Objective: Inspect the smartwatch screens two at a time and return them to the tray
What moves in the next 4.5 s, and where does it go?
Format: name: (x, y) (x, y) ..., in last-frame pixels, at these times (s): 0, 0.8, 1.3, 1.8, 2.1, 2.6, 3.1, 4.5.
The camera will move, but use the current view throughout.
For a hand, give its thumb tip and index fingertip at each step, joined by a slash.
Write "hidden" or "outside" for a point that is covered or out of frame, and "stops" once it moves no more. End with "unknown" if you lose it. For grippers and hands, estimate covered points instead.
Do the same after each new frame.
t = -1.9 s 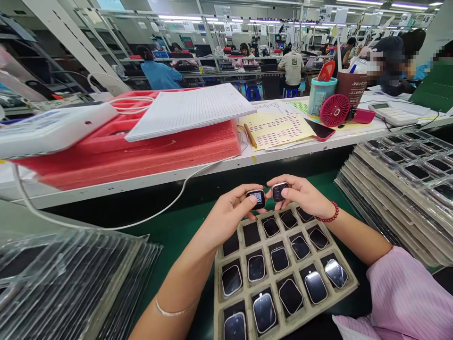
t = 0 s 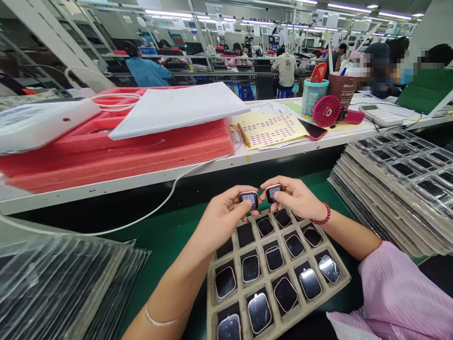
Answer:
left hand: (259, 199)/(258, 193) (258, 198)/(258, 192) (258, 205)/(255, 186) (254, 203)/(254, 188) (258, 202)/(253, 183) (252, 192)/(257, 190) (256, 205)/(257, 186) (256, 201)/(257, 188)
right hand: (268, 197)/(260, 189) (269, 198)/(260, 190) (270, 201)/(260, 179) (272, 202)/(260, 189) (272, 203)/(259, 183) (272, 189)/(262, 188) (272, 203)/(261, 184) (270, 201)/(259, 186)

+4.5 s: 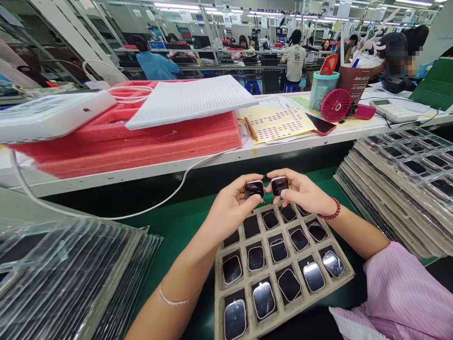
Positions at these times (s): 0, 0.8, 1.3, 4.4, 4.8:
left hand: (265, 194)/(265, 181) (263, 196)/(263, 178) (261, 199)/(262, 175) (266, 209)/(264, 176) (265, 210)/(266, 175)

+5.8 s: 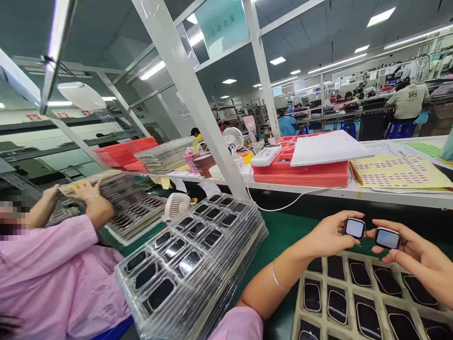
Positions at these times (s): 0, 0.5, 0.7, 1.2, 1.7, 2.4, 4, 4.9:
square smartwatch: (355, 228) (355, 228) (356, 227) (357, 221) (362, 224) (362, 223) (357, 233) (371, 226)
square smartwatch: (387, 238) (388, 239) (388, 238) (387, 230) (393, 232) (395, 232) hidden (399, 230)
left hand: (361, 249)/(367, 219) (361, 250)/(368, 218) (358, 248)/(368, 219) (353, 241)/(364, 213) (359, 239)/(366, 215) (358, 238)/(363, 216) (367, 239)/(371, 218) (365, 228)/(362, 215)

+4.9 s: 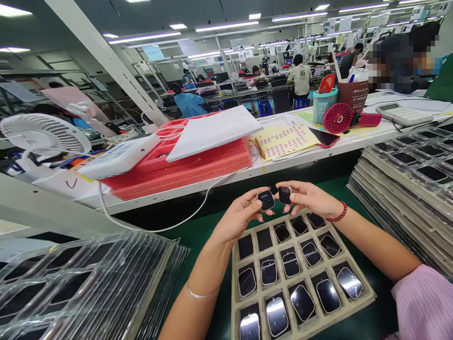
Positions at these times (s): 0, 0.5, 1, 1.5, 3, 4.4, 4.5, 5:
square smartwatch: (266, 200) (264, 204) (235, 257) (236, 261) (243, 254) stops
square smartwatch: (285, 195) (285, 201) (276, 216) (260, 243) (262, 238) stops
square smartwatch: (282, 232) (282, 232) (282, 232) hidden (266, 203) (266, 213) stops
square smartwatch: (299, 225) (299, 225) (299, 225) (299, 225) (295, 197) (290, 204) stops
left hand: (268, 202)/(269, 189) (273, 208)/(272, 193) (248, 242)/(250, 239) (246, 245)/(252, 237) (274, 209)/(274, 189) (270, 205)/(275, 203) (272, 208)/(274, 202) (274, 210)/(275, 204)
right hand: (285, 201)/(275, 187) (289, 211)/(274, 194) (282, 219)/(271, 208) (263, 233)/(259, 232) (290, 200)/(294, 197) (284, 202)/(278, 201) (285, 203)/(278, 200) (282, 208)/(277, 202)

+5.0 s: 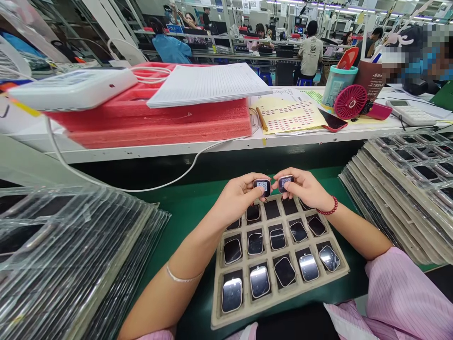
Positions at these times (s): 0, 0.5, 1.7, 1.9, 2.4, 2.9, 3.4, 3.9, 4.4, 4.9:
left hand: (272, 186)/(272, 181) (272, 188)/(272, 183) (266, 194)/(270, 178) (270, 191)/(269, 180) (271, 188)/(268, 171) (268, 193)/(269, 175) (272, 187)/(271, 182) (272, 188)/(271, 183) (271, 191)/(271, 181) (269, 193)/(269, 177)
right hand: (280, 185)/(274, 180) (280, 187)/(274, 180) (284, 193)/(275, 178) (285, 193)/(273, 177) (282, 189)/(275, 172) (284, 192)/(275, 173) (280, 187)/(273, 180) (280, 187)/(272, 180) (281, 190)/(272, 179) (283, 193)/(270, 175)

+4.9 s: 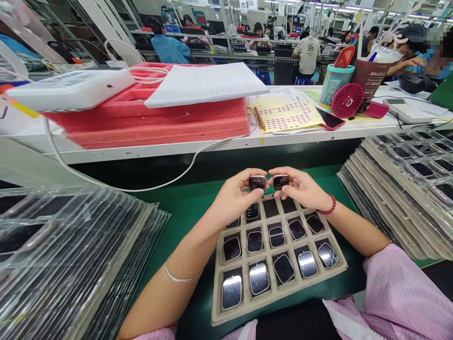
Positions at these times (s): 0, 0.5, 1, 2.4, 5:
square smartwatch: (281, 182) (281, 182) (281, 184) (282, 179) (290, 189)
left hand: (267, 191)/(267, 176) (266, 194)/(268, 172) (264, 190)/(268, 174) (262, 196)/(266, 165) (269, 188)/(270, 185)
right hand: (281, 192)/(268, 174) (281, 192)/(270, 174) (280, 190)/(269, 176) (284, 194)/(272, 171) (287, 187)/(278, 185)

